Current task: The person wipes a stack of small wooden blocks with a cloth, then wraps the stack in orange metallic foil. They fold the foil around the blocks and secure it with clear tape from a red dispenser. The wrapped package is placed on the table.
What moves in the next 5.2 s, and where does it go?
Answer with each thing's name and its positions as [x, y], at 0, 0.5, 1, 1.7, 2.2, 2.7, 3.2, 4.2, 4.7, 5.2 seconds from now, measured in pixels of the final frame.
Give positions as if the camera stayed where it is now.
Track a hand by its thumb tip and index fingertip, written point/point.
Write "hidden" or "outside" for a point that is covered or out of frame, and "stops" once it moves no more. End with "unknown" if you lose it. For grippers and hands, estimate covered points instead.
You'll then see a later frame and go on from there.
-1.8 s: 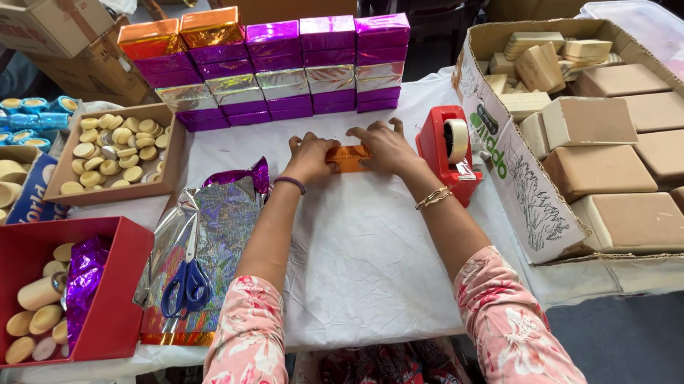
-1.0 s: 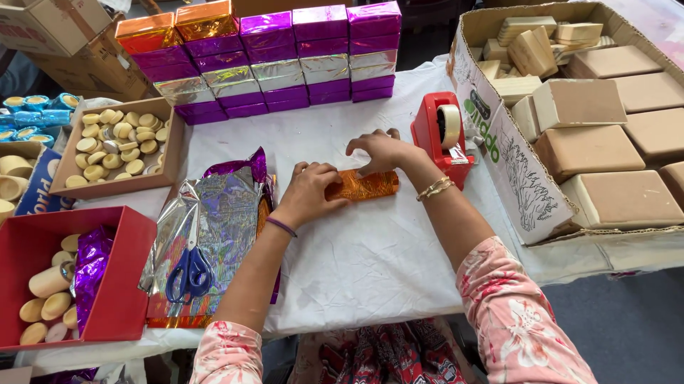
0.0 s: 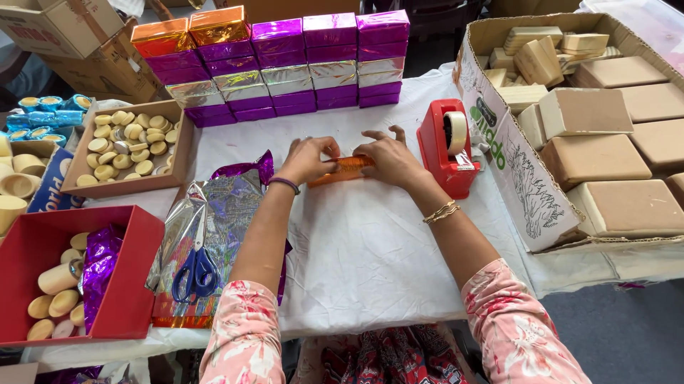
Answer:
orange foil-wrapped block package: [345, 169] [347, 164] [351, 165] [356, 163] [354, 163] [354, 162] [355, 163] [354, 165] [359, 164] [361, 163]
right hand: [363, 176]/[355, 158] [361, 165]/[356, 161] [362, 164]/[361, 165] [467, 155]/[468, 155] [473, 163]/[487, 151] [473, 176]/[497, 155] [382, 162]/[395, 148] [360, 156]/[370, 138] [362, 162]/[379, 140] [366, 150]/[383, 148]

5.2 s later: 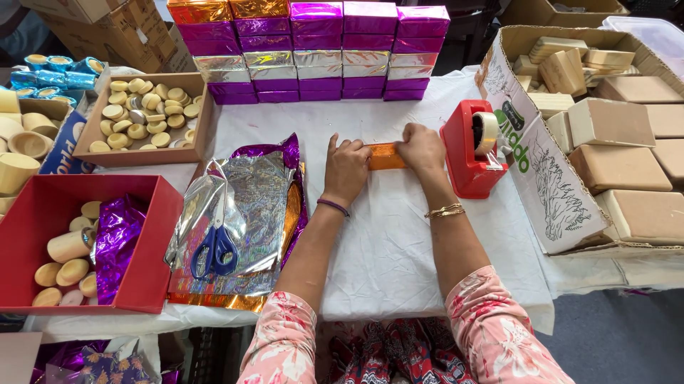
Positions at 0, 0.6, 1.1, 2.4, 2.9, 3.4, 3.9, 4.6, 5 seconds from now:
orange foil-wrapped block package: [383, 156] [381, 156] [380, 154] [371, 142] [375, 149] [384, 143] [387, 146] [364, 148] [362, 147]
left hand: [367, 156]/[370, 155] [367, 156]/[369, 155] [367, 156]/[369, 154] [369, 145]/[368, 130] [368, 144]/[370, 135] [369, 148]/[377, 130] [367, 150]/[380, 133] [358, 141]/[359, 136] [352, 139]/[355, 138]
right hand: [388, 144]/[405, 143] [384, 151]/[408, 154] [388, 153]/[406, 153] [377, 158]/[379, 125] [380, 141]/[376, 130] [397, 140]/[391, 130] [386, 142]/[390, 133] [370, 151]/[388, 140] [368, 156]/[368, 144]

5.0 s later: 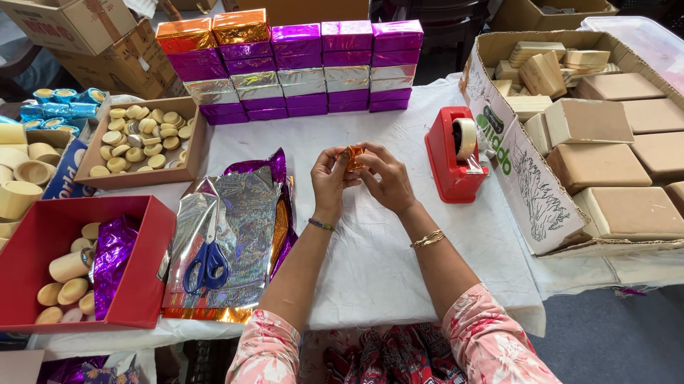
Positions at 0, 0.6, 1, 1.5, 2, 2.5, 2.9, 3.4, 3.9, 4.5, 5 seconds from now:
left hand: [342, 153]/[346, 152] [349, 159]/[347, 144] [340, 158]/[345, 153] [340, 159]/[347, 149] [354, 170]/[355, 159] [364, 167]/[359, 148] [356, 164]/[354, 156] [353, 163]/[352, 155] [354, 164]/[351, 156] [352, 165]/[349, 154] [348, 161]/[344, 151]
right hand: [358, 169]/[357, 157] [356, 173]/[348, 162] [352, 174]/[351, 159] [357, 172]/[351, 145] [363, 165]/[359, 152] [369, 162]/[364, 154] [417, 135]/[421, 130] [476, 163]/[482, 167] [481, 160]/[481, 162] [484, 175]/[508, 160] [471, 191]/[481, 173]

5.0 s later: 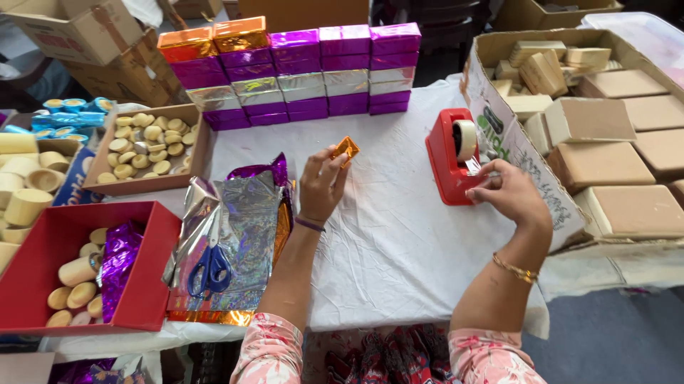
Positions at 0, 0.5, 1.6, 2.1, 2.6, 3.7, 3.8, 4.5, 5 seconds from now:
orange foil-wrapped block package: [343, 153] [352, 156] [361, 160] [370, 161] [367, 157] [359, 163] [358, 166] [362, 176] [366, 180]
left hand: [348, 164]/[344, 153] [357, 167]/[351, 161] [364, 174]/[364, 168] [372, 174]/[367, 169] [368, 170]/[358, 161] [367, 174]/[338, 139] [363, 171]/[347, 145] [356, 165]/[355, 158] [360, 167]/[335, 142]
right hand: [472, 191]/[482, 174] [378, 170]/[378, 166] [374, 164]/[395, 150] [383, 162]/[376, 163] [381, 162]/[379, 170] [366, 176]/[370, 157] [365, 179]/[368, 160] [366, 172]/[365, 169] [367, 170]/[367, 169]

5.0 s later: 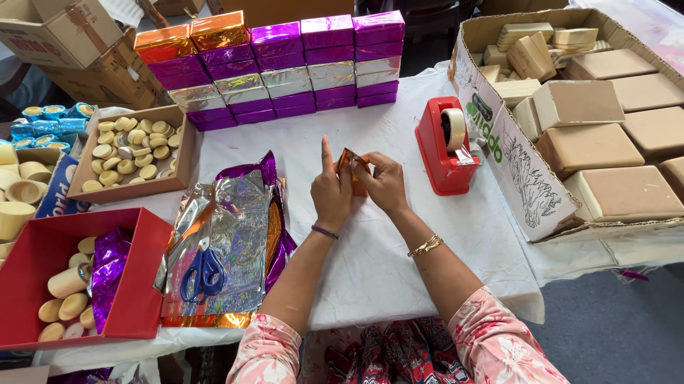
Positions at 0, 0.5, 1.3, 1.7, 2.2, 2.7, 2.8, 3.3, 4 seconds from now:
left hand: [348, 160]/[321, 136] [341, 164]/[328, 141] [352, 165]/[349, 156] [354, 168]/[355, 157] [348, 165]/[348, 159] [341, 161]/[342, 159] [339, 161]/[340, 160] [331, 155]/[332, 151] [339, 162]/[341, 160]
right hand: [354, 163]/[354, 161] [360, 159]/[359, 161] [355, 165]/[376, 152] [362, 160]/[379, 133] [359, 164]/[362, 161] [348, 182]/[348, 164] [348, 182]/[346, 164] [348, 183]/[342, 168] [349, 185]/[341, 169]

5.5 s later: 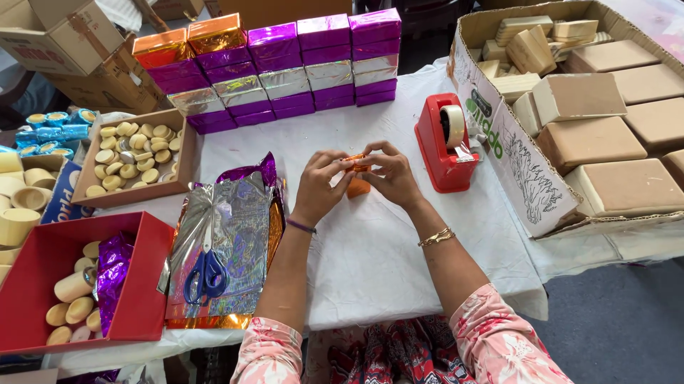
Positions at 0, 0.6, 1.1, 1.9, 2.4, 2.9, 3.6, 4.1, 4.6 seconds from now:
orange foil-wrapped block package: [357, 175] [356, 175] [356, 175] [356, 173] [356, 173] [354, 171] [343, 162] stops
left hand: [352, 171]/[352, 160] [352, 173]/[350, 168] [352, 174]/[350, 168] [350, 171]/[349, 165] [350, 172]/[349, 166] [351, 170]/[348, 162] [343, 163]/[337, 156] [346, 163]/[339, 156] [348, 166]/[341, 160]
right hand: [357, 175]/[354, 161] [471, 154]/[477, 152] [468, 149]/[467, 149] [472, 166]/[492, 149] [471, 170]/[487, 153] [469, 167]/[487, 153] [474, 169]/[491, 165] [476, 180]/[483, 172] [363, 151]/[364, 147]

